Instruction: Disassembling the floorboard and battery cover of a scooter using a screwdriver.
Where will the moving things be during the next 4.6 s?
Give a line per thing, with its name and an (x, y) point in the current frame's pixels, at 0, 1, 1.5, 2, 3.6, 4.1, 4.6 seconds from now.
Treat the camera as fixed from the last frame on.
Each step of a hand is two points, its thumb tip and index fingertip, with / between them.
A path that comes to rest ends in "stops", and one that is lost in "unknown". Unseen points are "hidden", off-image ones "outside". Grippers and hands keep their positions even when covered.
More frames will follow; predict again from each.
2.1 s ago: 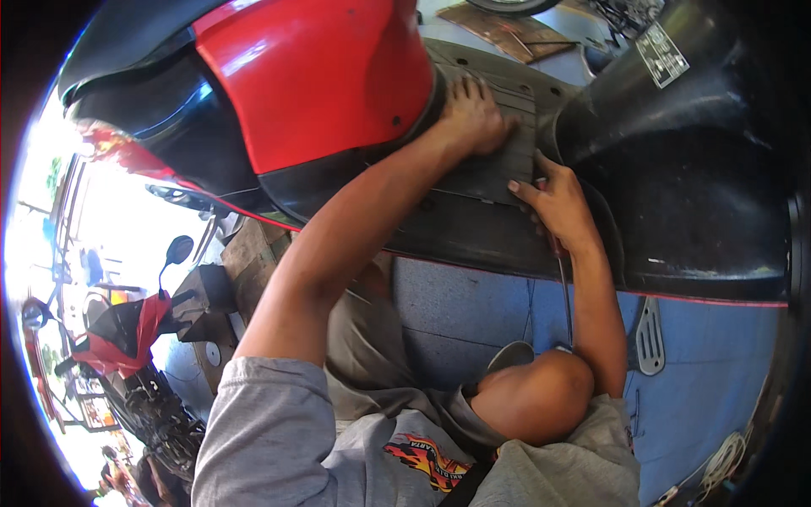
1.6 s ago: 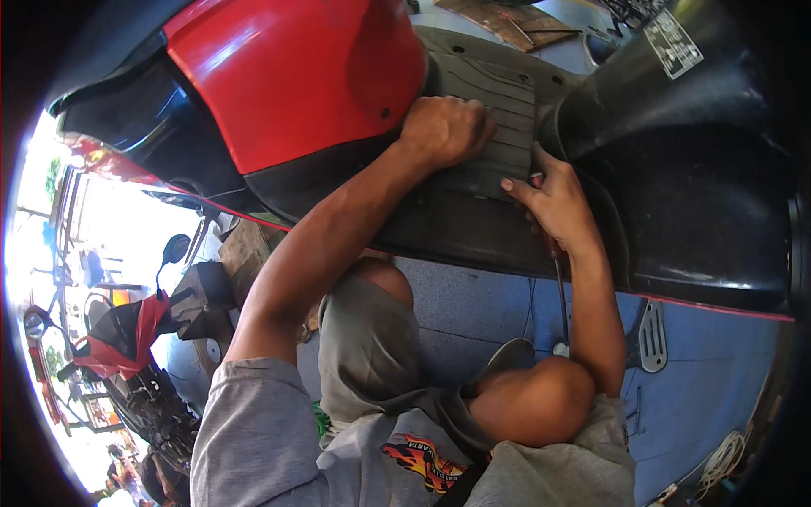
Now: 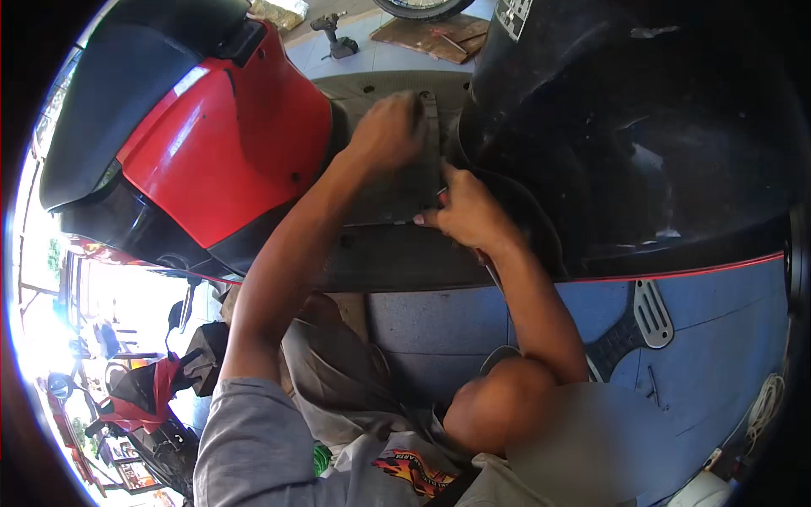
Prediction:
red-handled screwdriver: (483, 259) (502, 290) (542, 318) (571, 339) stops
yellow-handled screwdriver: (501, 318) (501, 318) (501, 318) (504, 300) (411, 101) (424, 85) (348, 79)
black ribbed battery cover: (395, 171) (395, 170) (386, 164) (386, 169) (386, 185) (391, 193) (335, 190)
left hand: (414, 108)/(401, 101) (442, 116)/(423, 86) (437, 112)/(408, 74) (431, 128)/(419, 84) (424, 144)/(430, 126) (426, 157)/(423, 148) (374, 142)/(362, 137)
right hand: (425, 215)/(428, 176) (436, 247)/(445, 211) (548, 304)/(558, 305) (508, 323)/(512, 316) (374, 68)/(378, 90) outside outside

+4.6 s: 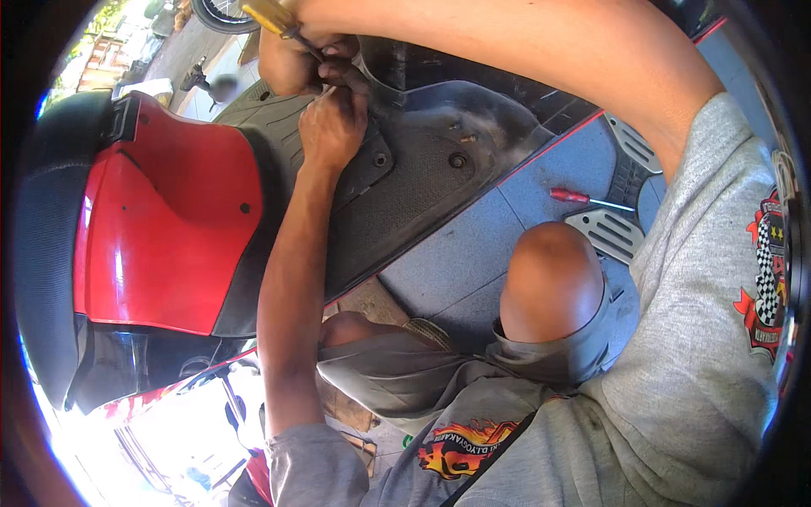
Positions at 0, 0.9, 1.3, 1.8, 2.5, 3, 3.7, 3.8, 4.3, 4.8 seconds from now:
red-handled screwdriver: (588, 199) (588, 199) (588, 199) (588, 199) (588, 199) (588, 199) (588, 199) (588, 199) (656, 230) (627, 220)
yellow-handled screwdriver: (299, 38) hidden hidden hidden (747, 325) (632, 219) (567, 264) (568, 261) (577, 242) (577, 242)
black ribbed battery cover: (342, 158) (391, 111) (391, 112) (408, 102) (396, 104) (406, 111) (396, 109) (397, 106) stops
small rusty screw: (468, 139) (468, 139) (468, 139) (468, 139) (468, 139) (468, 139) (468, 139) (468, 139) (468, 139) (517, 132)
left hand: (364, 87)/(347, 89) (376, 50)/(358, 30) (398, 54)/(374, 32) (418, 46)/(403, 42) outside (439, 32)/(359, 7) (387, 10)/outside (433, 51)/(375, 25) (539, 146)/(534, 126) (526, 134)/(526, 105)

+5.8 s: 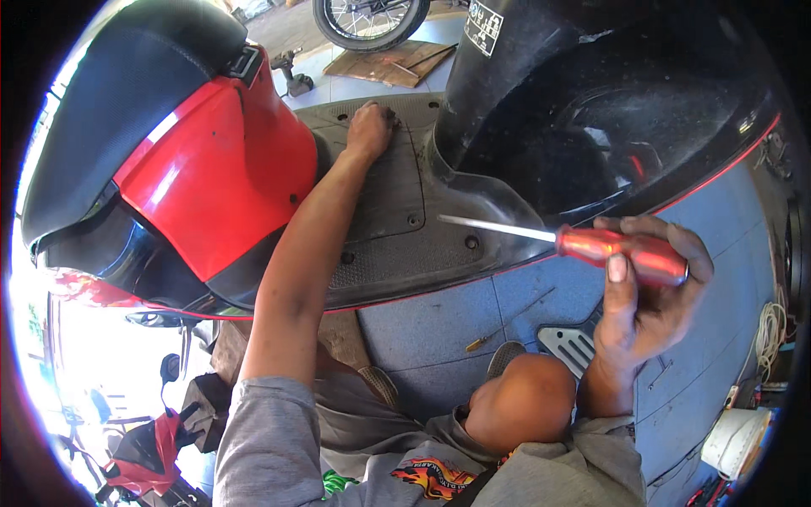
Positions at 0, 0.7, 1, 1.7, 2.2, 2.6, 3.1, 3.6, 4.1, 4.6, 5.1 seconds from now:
red-handled screwdriver: (568, 241) (403, 69) (397, 72) (386, 64) (389, 60) (380, 60) (407, 54) (366, 61) (364, 61) (390, 67) (382, 67)
left hand: (390, 120)/(389, 115) (395, 123)/(400, 116) (395, 122)/(399, 115) (376, 111)/(382, 102) (405, 105)/(401, 107) (403, 104)/(396, 109) (414, 103)/(414, 103) (383, 110)/(379, 113) (389, 108)/(380, 110) (407, 112)/(393, 106) (403, 100)/(388, 104)
right hand: (617, 256)/(675, 217) (403, 40)/(416, 10) (391, 39)/outside (371, 16)/(375, 6) (356, 13)/(367, 4) (351, 14)/(357, 7) (378, 3)/(391, 1) (338, 2)/outside outside/(344, 3) (367, 10)/(370, 3) (350, 16)/(358, 12)

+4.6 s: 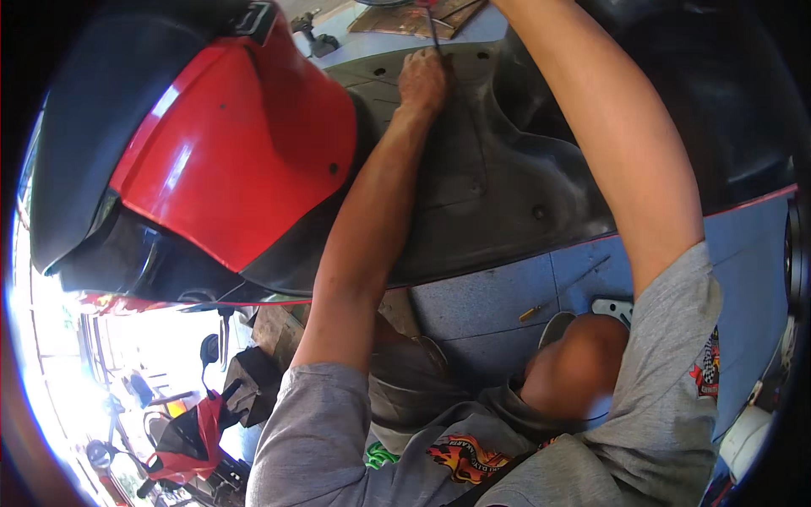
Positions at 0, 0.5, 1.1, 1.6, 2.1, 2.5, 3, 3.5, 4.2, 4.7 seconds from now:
left hand: (451, 64)/(434, 59) (447, 51)/(428, 56) (446, 45)/(439, 53) (443, 59)/(431, 57) (427, 49)/(428, 45) (408, 56)/(405, 58) (430, 108)/(429, 102) (460, 168)/(476, 160) (466, 182)/(471, 176) (471, 187)/(480, 178)

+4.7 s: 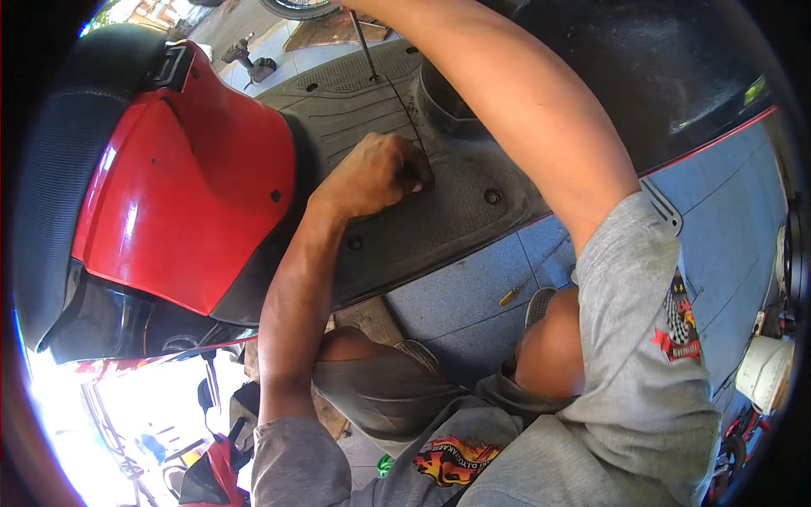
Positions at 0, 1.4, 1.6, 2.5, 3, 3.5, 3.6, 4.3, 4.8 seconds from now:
red-handled screwdriver: (357, 28) (360, 26) (342, 46) (381, 103) (377, 107) (352, 134) (388, 110) (411, 117) (337, 93)
left hand: (416, 188)/(424, 177) (414, 161)/(415, 152) (388, 100)/(363, 86) (445, 156)/(402, 162) (445, 159)/(410, 163) (429, 167)/(417, 160) (436, 167)/(433, 157) (442, 157)/(450, 127) (377, 120)/(366, 95)
right hand: outside (361, 2)/outside outside (353, 52)/(338, 1) (334, 64)/(325, 14) (320, 107)/(292, 61) (308, 53)/(304, 9) (380, 78)/outside (293, 134)/(315, 60)

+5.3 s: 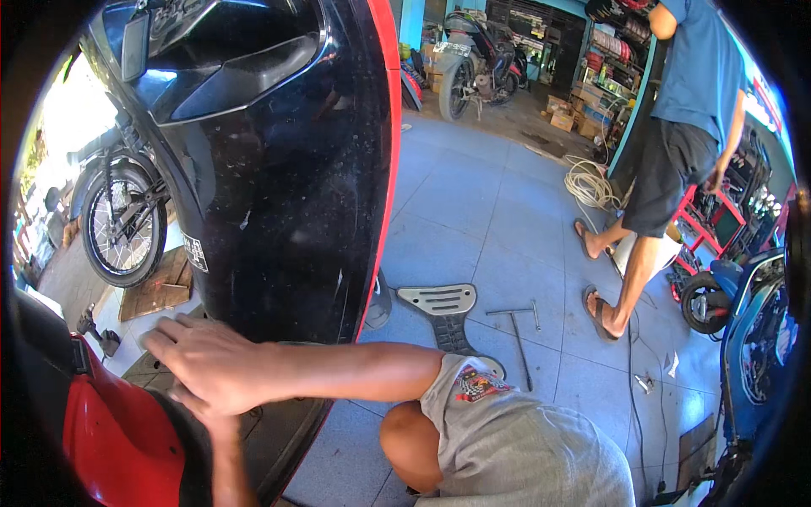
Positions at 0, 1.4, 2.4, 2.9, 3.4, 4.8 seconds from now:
red-handled screwdriver: hidden hidden (192, 360) (197, 355) (199, 372) (218, 357)
left hand: (211, 368)/(187, 348) (259, 334)/(262, 334) (224, 341)/(227, 350) (243, 356)/(245, 362) (255, 361)/(254, 365) (254, 398)/(247, 393)
right hand: (172, 379)/(162, 338) (192, 371)/(183, 337) (165, 339)/(150, 312) (172, 321)/(152, 287) (167, 359)/(155, 324) (184, 321)/(177, 276)

